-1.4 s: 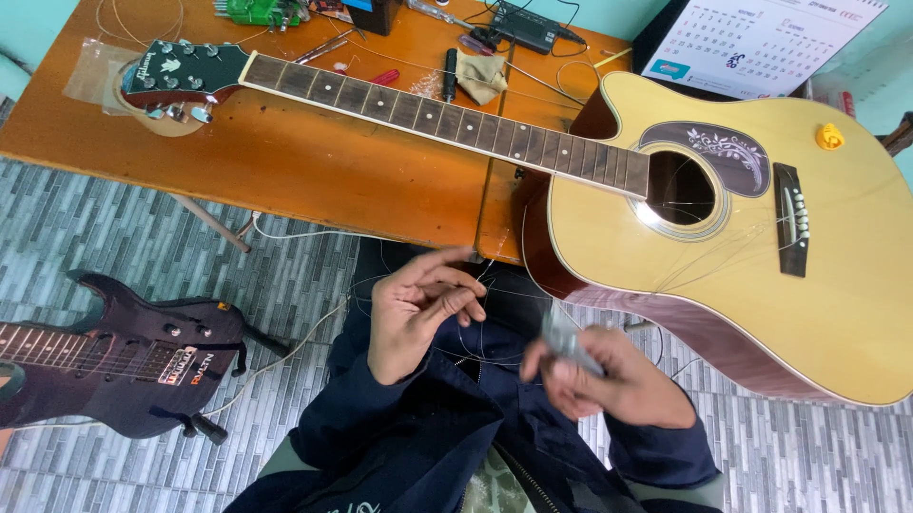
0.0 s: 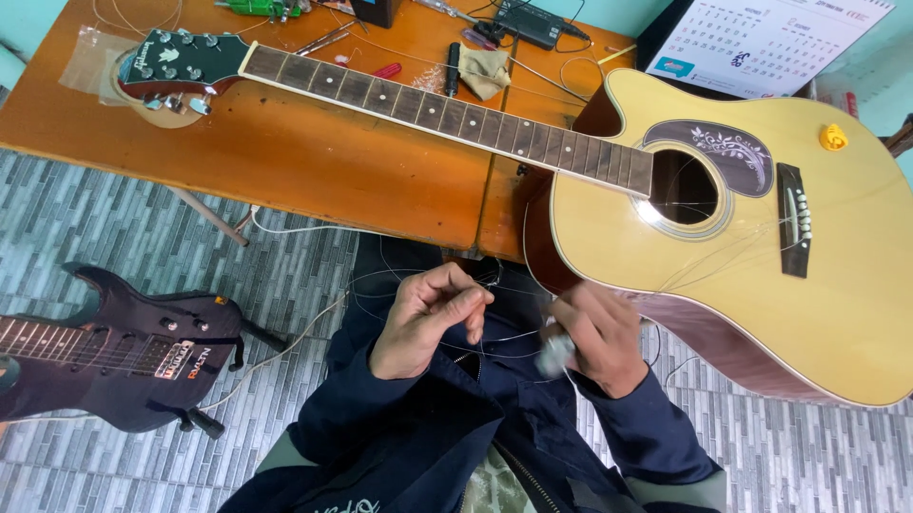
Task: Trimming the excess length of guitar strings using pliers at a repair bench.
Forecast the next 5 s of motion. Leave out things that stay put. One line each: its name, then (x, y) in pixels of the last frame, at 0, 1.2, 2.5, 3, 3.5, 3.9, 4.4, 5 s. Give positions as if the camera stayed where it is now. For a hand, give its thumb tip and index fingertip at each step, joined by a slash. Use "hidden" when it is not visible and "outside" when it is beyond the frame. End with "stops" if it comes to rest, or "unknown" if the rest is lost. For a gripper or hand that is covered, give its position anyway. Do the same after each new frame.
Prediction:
silver pliers: (559, 353) (532, 337) (543, 316) (542, 316) (544, 327) (539, 329) (542, 326) (531, 304)
thin looped guitar string: (481, 306) (485, 330) (481, 316) (492, 333) (489, 336) (487, 337) (488, 332) (480, 299)
left hand: (480, 294)/(483, 305) (482, 317)/(492, 323) (471, 295)/(477, 301) (493, 327)/(498, 337) (489, 328)/(493, 340) (487, 328)/(490, 341) (489, 323)/(493, 336) (469, 288)/(477, 295)
right hand: (543, 319)/(545, 309) (507, 341)/(508, 348) (557, 306)/(540, 299) (564, 287)/(561, 295) (527, 346)/(550, 304) (524, 349)/(546, 311) (525, 344)/(544, 308) (508, 313)/(535, 290)

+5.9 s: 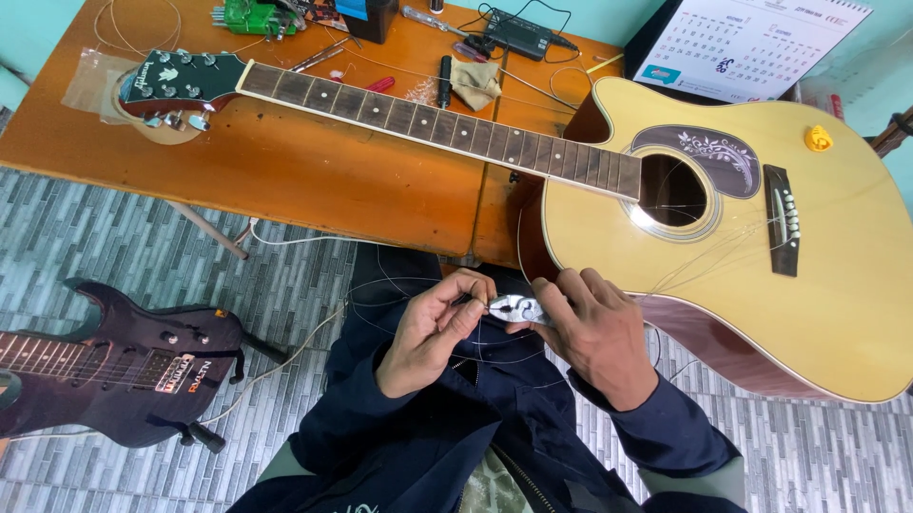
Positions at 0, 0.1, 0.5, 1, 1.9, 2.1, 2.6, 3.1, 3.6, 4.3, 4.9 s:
silver pliers: (531, 309) (530, 309) (531, 311) (531, 315) (533, 311) (534, 312) (534, 316) (536, 308) (528, 303) (557, 285) (530, 303)
right hand: (519, 311)/(538, 290) (518, 312)/(538, 290) (514, 322)/(535, 296) (509, 326)/(530, 304) (512, 324)/(535, 302) (512, 324)/(537, 300) (514, 338)/(529, 322) (552, 296)/(558, 294) (561, 279)/(557, 294) (584, 274)/(572, 263) (540, 293)/(540, 277)

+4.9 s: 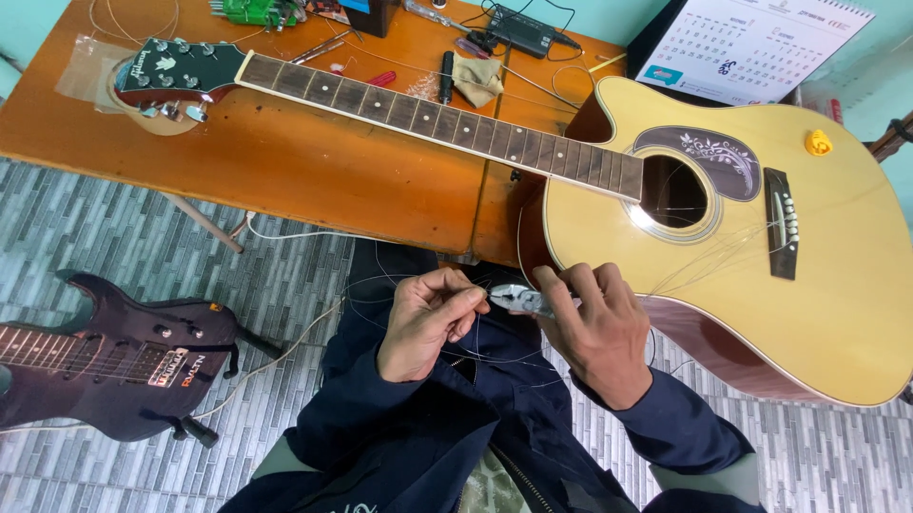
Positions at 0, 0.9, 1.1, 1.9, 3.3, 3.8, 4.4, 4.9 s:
thin looped guitar string: (479, 305) (487, 307) (498, 321) (485, 318) (483, 318) (482, 321) (481, 324) (477, 315)
left hand: (480, 293)/(483, 298) (484, 296)/(495, 300) (497, 317)/(506, 334) (477, 309)/(495, 321) (483, 319)/(500, 332) (485, 321)/(495, 338) (480, 327)/(487, 344) (472, 309)/(483, 324)
right hand: (542, 292)/(543, 276) (547, 294)/(548, 279) (556, 292)/(546, 277) (553, 262)/(554, 270) (544, 263)/(543, 272) (536, 268)/(535, 275) (532, 282)/(527, 281) (545, 255)/(531, 237)

